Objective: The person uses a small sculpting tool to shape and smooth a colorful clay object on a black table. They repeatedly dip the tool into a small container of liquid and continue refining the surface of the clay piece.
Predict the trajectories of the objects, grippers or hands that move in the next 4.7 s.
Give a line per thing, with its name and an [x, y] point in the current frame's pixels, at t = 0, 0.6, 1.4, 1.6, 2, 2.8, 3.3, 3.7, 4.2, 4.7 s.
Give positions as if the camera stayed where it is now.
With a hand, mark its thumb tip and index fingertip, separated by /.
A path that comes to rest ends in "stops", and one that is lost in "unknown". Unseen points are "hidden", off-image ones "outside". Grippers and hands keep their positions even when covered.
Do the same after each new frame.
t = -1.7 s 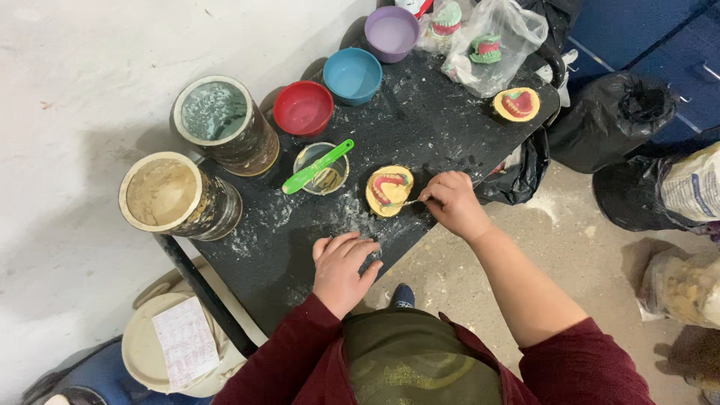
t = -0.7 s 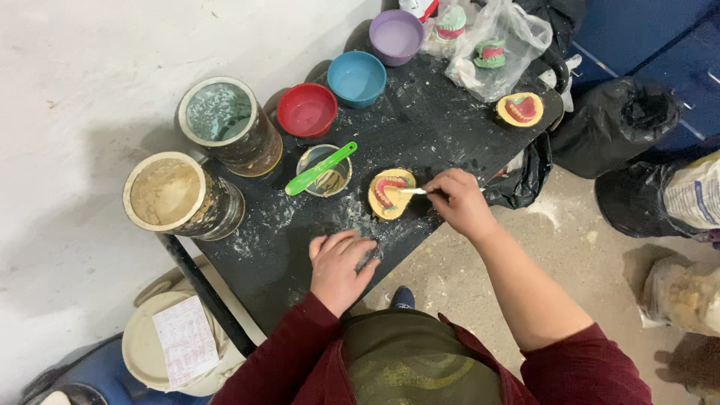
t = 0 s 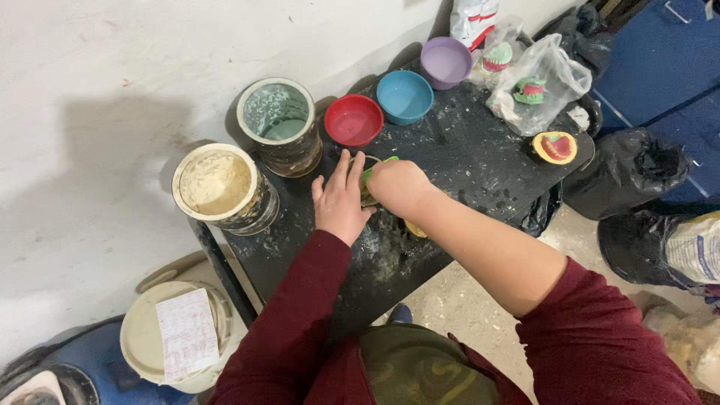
thin metal sculpting tool: [419, 198] [392, 203] [447, 238] [447, 237] [447, 238] [450, 241] [454, 238] [453, 237] [460, 244] [460, 239]
left hand: [370, 208]/[359, 153] [371, 209]/[358, 154] [401, 289]/[407, 260] [405, 283]/[411, 264] [399, 252]/[407, 240] [398, 206]/[396, 191] [395, 217]/[398, 203] [396, 221]/[401, 205] [401, 232]/[406, 215] [402, 236]/[407, 220]
right hand: [383, 180]/[386, 189] [395, 199]/[395, 200] [444, 243]/[439, 235] [450, 241]/[443, 233] [450, 242]/[440, 235] [452, 245]/[444, 238] [453, 239]/[444, 234] [447, 237]/[441, 235] [458, 246]/[451, 241] [456, 243]/[452, 238]

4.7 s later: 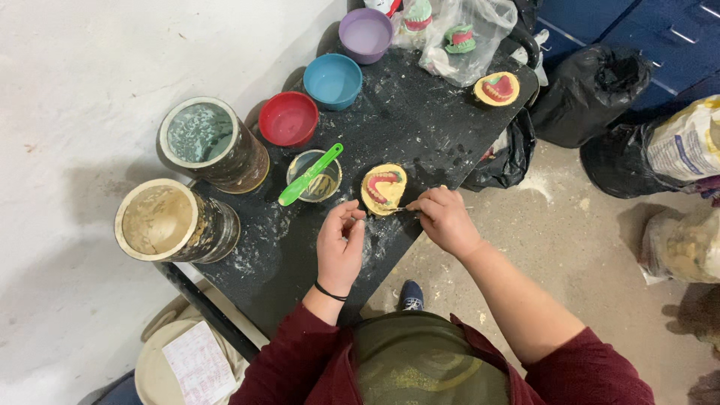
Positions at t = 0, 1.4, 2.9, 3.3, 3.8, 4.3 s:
thin metal sculpting tool: [421, 208] [419, 214] [429, 199] [429, 197] [425, 191] [389, 156]
left hand: [357, 222]/[357, 206] [358, 224]/[358, 207] [367, 223]/[366, 207] [364, 221]/[362, 205] [390, 221]/[357, 174] [370, 239]/[355, 194]
right hand: [419, 213]/[413, 210] [421, 218]/[413, 214] [431, 203]/[424, 199] [435, 201]/[428, 195] [424, 180]/[416, 185] [388, 157]/[386, 155]

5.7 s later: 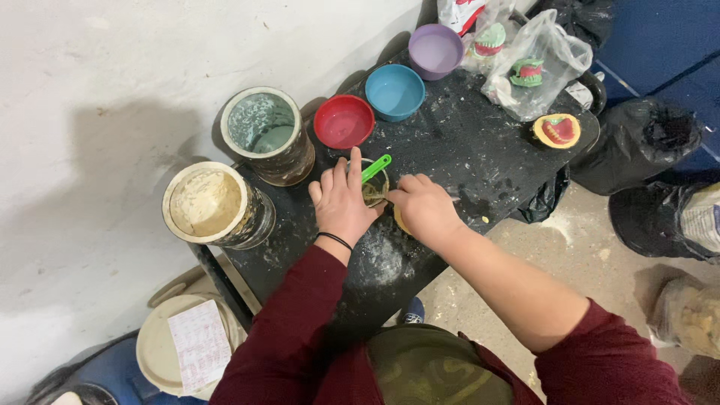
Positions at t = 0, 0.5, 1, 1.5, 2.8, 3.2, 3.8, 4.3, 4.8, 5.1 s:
thin metal sculpting tool: [403, 198] [407, 189] [392, 196] [469, 216] [466, 211] [465, 212] [470, 219] [476, 230] [471, 232] [467, 213]
left hand: [381, 206]/[354, 150] [381, 213]/[357, 154] [372, 212]/[352, 153] [401, 238]/[398, 195] [417, 248]/[418, 203] [418, 246]/[418, 203] [423, 245]/[420, 205] stops
right hand: [399, 204]/[392, 198] [415, 195]/[407, 190] [401, 200]/[399, 196] [470, 225]/[467, 216] [471, 212]/[466, 210] [468, 212]/[462, 210] [473, 221]/[465, 217] [476, 230]/[469, 223] [478, 237]/[472, 228] [466, 214]/[462, 207]

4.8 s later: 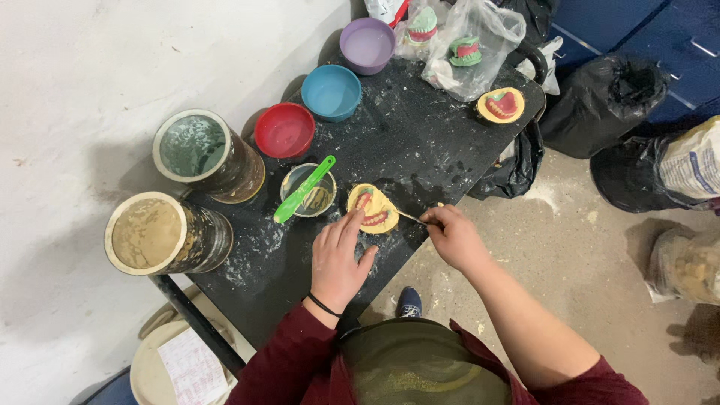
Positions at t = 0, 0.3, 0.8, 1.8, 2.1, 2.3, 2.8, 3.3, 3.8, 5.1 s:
thin metal sculpting tool: [425, 223] [418, 204] [427, 215] [355, 197] [372, 199] [355, 193] [428, 196] [423, 222] [433, 198] [418, 243]
left hand: [373, 246]/[361, 211] [372, 248]/[360, 209] [373, 249]/[362, 211] [343, 213]/[298, 163] [336, 204]/[293, 161] [335, 203]/[294, 160] [369, 239]/[340, 211] [390, 259]/[349, 191] [391, 279]/[348, 217] [360, 261]/[316, 208]
right hand: [432, 226]/[426, 218] [418, 205]/[413, 199] [430, 218]/[422, 212] [345, 206]/[348, 197] [369, 211]/[369, 205] [358, 201]/[353, 194] [425, 203]/[421, 206] [423, 206]/[412, 218] [427, 201]/[425, 195] [419, 246]/[407, 239]

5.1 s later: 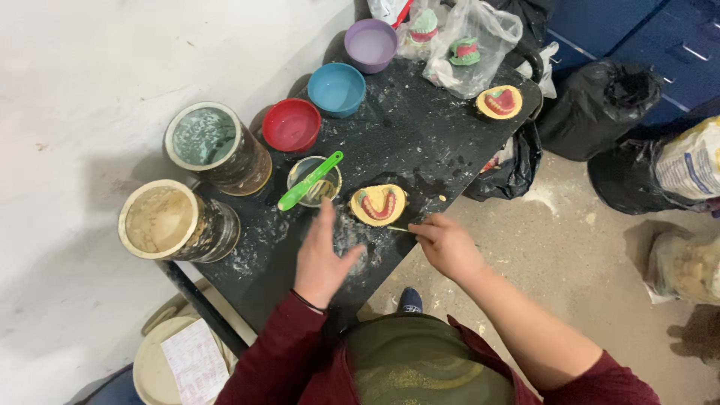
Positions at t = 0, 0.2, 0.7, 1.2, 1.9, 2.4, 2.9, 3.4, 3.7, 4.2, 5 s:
thin metal sculpting tool: [421, 233] [403, 200] [370, 197] [392, 171] [435, 167] [443, 168] stops
yellow plaster mold with U-shaped pink denture: [378, 205] [378, 205] [378, 205] [378, 205] [380, 208] [381, 206] [394, 195] [413, 169] stops
left hand: [365, 246]/[323, 195] [331, 217]/[295, 167] [339, 198]/[303, 147] [330, 197]/[294, 147] [380, 234]/[360, 179] [381, 232]/[363, 168] [397, 222]/[382, 156] [418, 197]/[406, 133] [424, 195]/[407, 130] [377, 229]/[373, 204] [363, 251]/[363, 233]
right hand: [421, 236]/[410, 229] [402, 205]/[392, 195] [367, 204]/[363, 201] [391, 171]/[385, 169] [435, 171]/[429, 163] [428, 190]/[419, 181] [459, 215]/[454, 203] [483, 221]/[480, 209] [484, 219]/[481, 206] [453, 224]/[449, 214] [409, 251]/[403, 237]

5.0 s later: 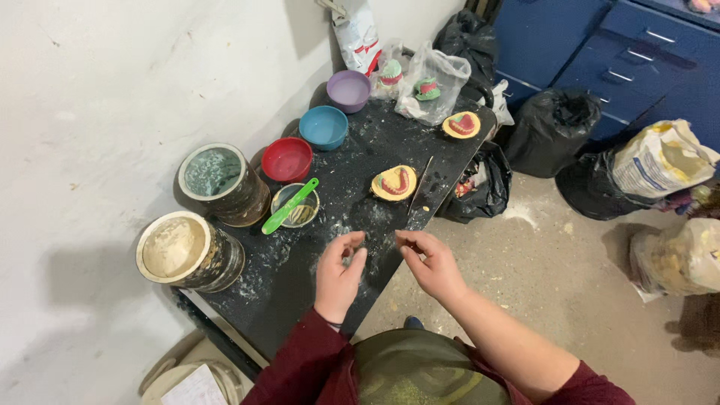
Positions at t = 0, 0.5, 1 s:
left hand: [363, 251]/[362, 235] [354, 213]/[344, 187] [288, 229]/[331, 177]
right hand: [403, 246]/[396, 235] [439, 210]/[437, 189] [508, 209]/[444, 178]

